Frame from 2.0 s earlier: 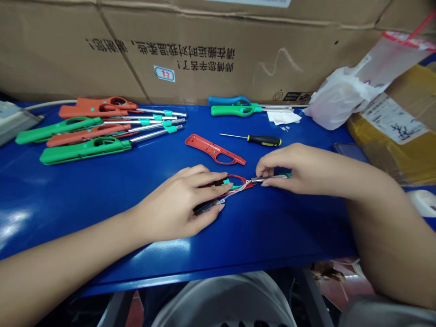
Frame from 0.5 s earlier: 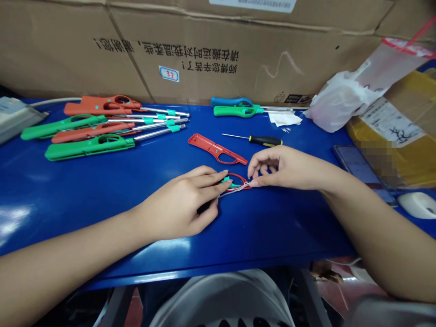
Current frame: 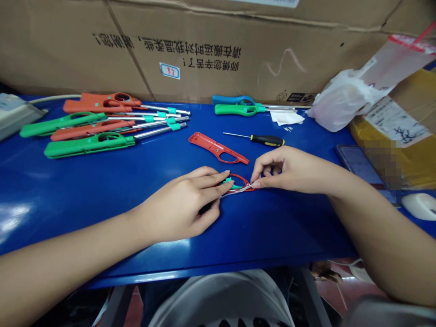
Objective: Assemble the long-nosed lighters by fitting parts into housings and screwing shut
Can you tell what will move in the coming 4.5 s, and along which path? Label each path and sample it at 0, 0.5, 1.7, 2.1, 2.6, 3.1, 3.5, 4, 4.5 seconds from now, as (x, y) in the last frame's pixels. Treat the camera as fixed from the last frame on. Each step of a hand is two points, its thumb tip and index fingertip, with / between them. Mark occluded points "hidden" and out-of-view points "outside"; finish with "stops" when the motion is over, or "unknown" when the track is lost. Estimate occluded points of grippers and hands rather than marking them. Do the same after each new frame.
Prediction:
metal nozzle tube with green collar: (254, 181) (256, 181) (259, 184) (262, 184) (276, 174) hidden hidden hidden hidden
left hand: (219, 202)/(236, 188) (223, 202)/(238, 188) (230, 209)/(234, 193) (228, 207)/(237, 192) (228, 206)/(236, 192) (228, 207)/(236, 194) (226, 208)/(232, 193) (217, 207)/(216, 203) (211, 215)/(218, 211)
right hand: (251, 186)/(253, 186) (252, 186)/(251, 182) (245, 187)/(245, 190) (250, 185)/(247, 190) (253, 177)/(249, 177) (254, 182)/(260, 180) (258, 184)/(265, 186) stops

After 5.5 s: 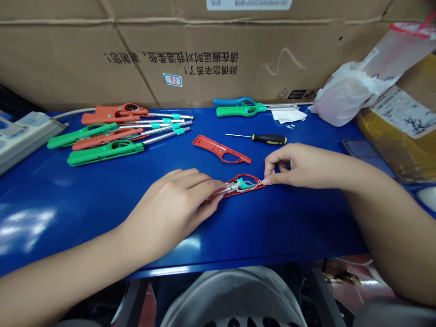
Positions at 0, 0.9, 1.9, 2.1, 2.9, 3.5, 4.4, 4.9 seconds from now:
red lighter housing half with green trigger: (233, 187) (230, 187) (228, 176) (228, 176) (226, 174) stops
translucent lighter gas tank: (222, 191) (217, 194) (217, 180) (216, 180) hidden hidden hidden hidden
left hand: (220, 197)/(225, 192) (216, 197)/(217, 198) (215, 208)/(218, 182) (216, 210)/(219, 181) (228, 212)/(235, 192) (230, 215)/(240, 195) (232, 215)/(237, 191) (232, 215)/(236, 188)
right hand: (265, 182)/(270, 183) (264, 181)/(269, 184) (266, 175)/(264, 179) (265, 175)/(264, 179) (258, 177)/(263, 180) (261, 175)/(262, 180) (250, 175)/(252, 176) (255, 179)/(253, 177)

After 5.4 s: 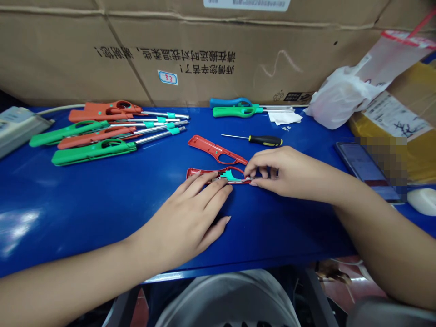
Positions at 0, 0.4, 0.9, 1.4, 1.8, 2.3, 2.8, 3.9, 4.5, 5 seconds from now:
metal nozzle tube with green collar: hidden hidden (281, 185) (285, 189) (272, 187) (271, 182) (271, 181) (272, 173) (267, 181) (264, 182)
left hand: (228, 217)/(233, 189) (228, 218)/(233, 190) (227, 217)/(235, 190) (227, 217)/(234, 192) (225, 213)/(235, 191) (223, 212)/(233, 188) (225, 212)/(234, 187) (225, 212)/(233, 187) (218, 201)/(222, 185) (222, 194)/(228, 182)
right hand: (255, 181)/(248, 180) (253, 177)/(254, 179) (251, 184)/(257, 183) (254, 185)/(260, 182) (268, 191)/(270, 187) (270, 183)/(271, 193) (270, 180)/(269, 188) (262, 176)/(259, 182) (254, 179)/(250, 184) (250, 182)/(247, 187)

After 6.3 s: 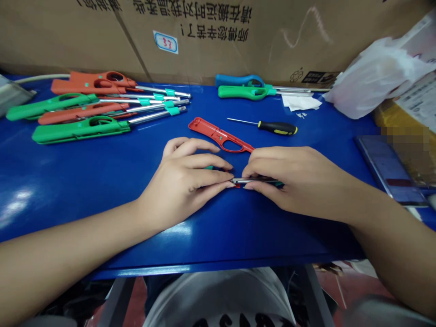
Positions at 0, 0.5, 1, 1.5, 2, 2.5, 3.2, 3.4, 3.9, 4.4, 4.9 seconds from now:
red lighter housing half with green trigger: (213, 170) (212, 172) (211, 181) (210, 181) (211, 172) (211, 182) (217, 177) (223, 172) stops
metal nozzle tube with green collar: (264, 182) (263, 182) (261, 179) (239, 178) (259, 181) (242, 180) (263, 179) (270, 178) (267, 178) (269, 180) (280, 178)
left hand: (232, 184)/(236, 182) (231, 184)/(235, 186) (230, 185)/(231, 180) (230, 185)/(234, 180) (230, 185)/(235, 183) (228, 193)/(236, 173) (223, 182)/(235, 173) (221, 182)/(227, 177) (221, 181)/(225, 180) stops
right hand: (250, 182)/(247, 185) (246, 181)/(243, 187) (247, 178)/(243, 183) (245, 176)/(252, 185) (244, 179)/(244, 182) (245, 179)/(244, 178) (251, 177)/(255, 182) (256, 174)/(255, 174) (244, 179)/(244, 181) (251, 184)/(252, 182) (269, 181)/(273, 180)

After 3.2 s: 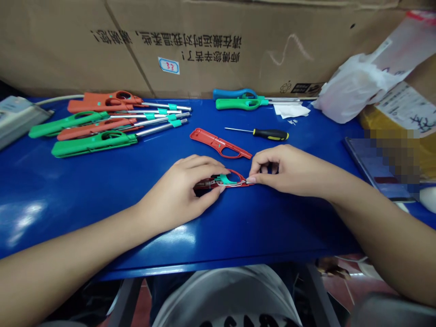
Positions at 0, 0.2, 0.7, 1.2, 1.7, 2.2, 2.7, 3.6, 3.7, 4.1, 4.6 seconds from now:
metal nozzle tube with green collar: (259, 181) (265, 180) (262, 180) (264, 182) (274, 180) (269, 173) (272, 172) (268, 167) (267, 165) (265, 170) hidden
translucent lighter gas tank: (204, 185) (205, 181) (204, 186) (204, 186) (203, 185) (202, 186) (201, 185) (200, 179) stops
left hand: (223, 186)/(234, 177) (221, 185)/(227, 180) (222, 184)/(225, 183) (223, 186)/(224, 184) (221, 184)/(223, 183) (221, 185)/(221, 183) (221, 184)/(221, 183) (221, 183)/(224, 181) (221, 182)/(224, 180) (218, 180)/(220, 179) (221, 182)/(225, 173)
right hand: (249, 179)/(252, 184) (252, 177)/(252, 177) (242, 182)/(243, 184) (249, 186)/(249, 184) (265, 183)/(269, 182) (267, 174)/(265, 178) (258, 173)/(258, 179) (253, 169)/(254, 175) (252, 170)/(251, 173) (251, 169)/(242, 175) (253, 179)/(254, 183)

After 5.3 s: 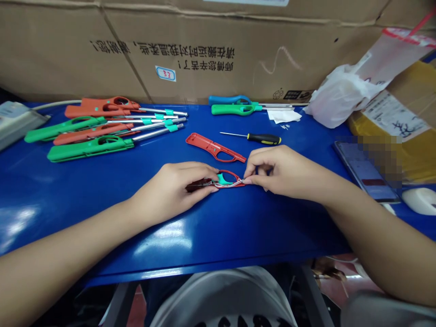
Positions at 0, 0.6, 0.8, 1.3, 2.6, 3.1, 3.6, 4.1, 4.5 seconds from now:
left hand: (217, 189)/(221, 185) (217, 190)/(221, 189) (217, 190)/(223, 188) (218, 190)/(222, 188) (213, 192)/(219, 189) (213, 191)/(218, 188) (213, 190)/(219, 189) (193, 185)/(199, 181) (195, 186)/(200, 185)
right hand: (247, 180)/(249, 182) (243, 183)/(243, 181) (242, 187)/(240, 185) (232, 188)/(241, 188) (243, 185)/(236, 181) (242, 183)/(240, 178) (243, 181)/(238, 178) (239, 179)/(240, 177) (244, 176)/(248, 182)

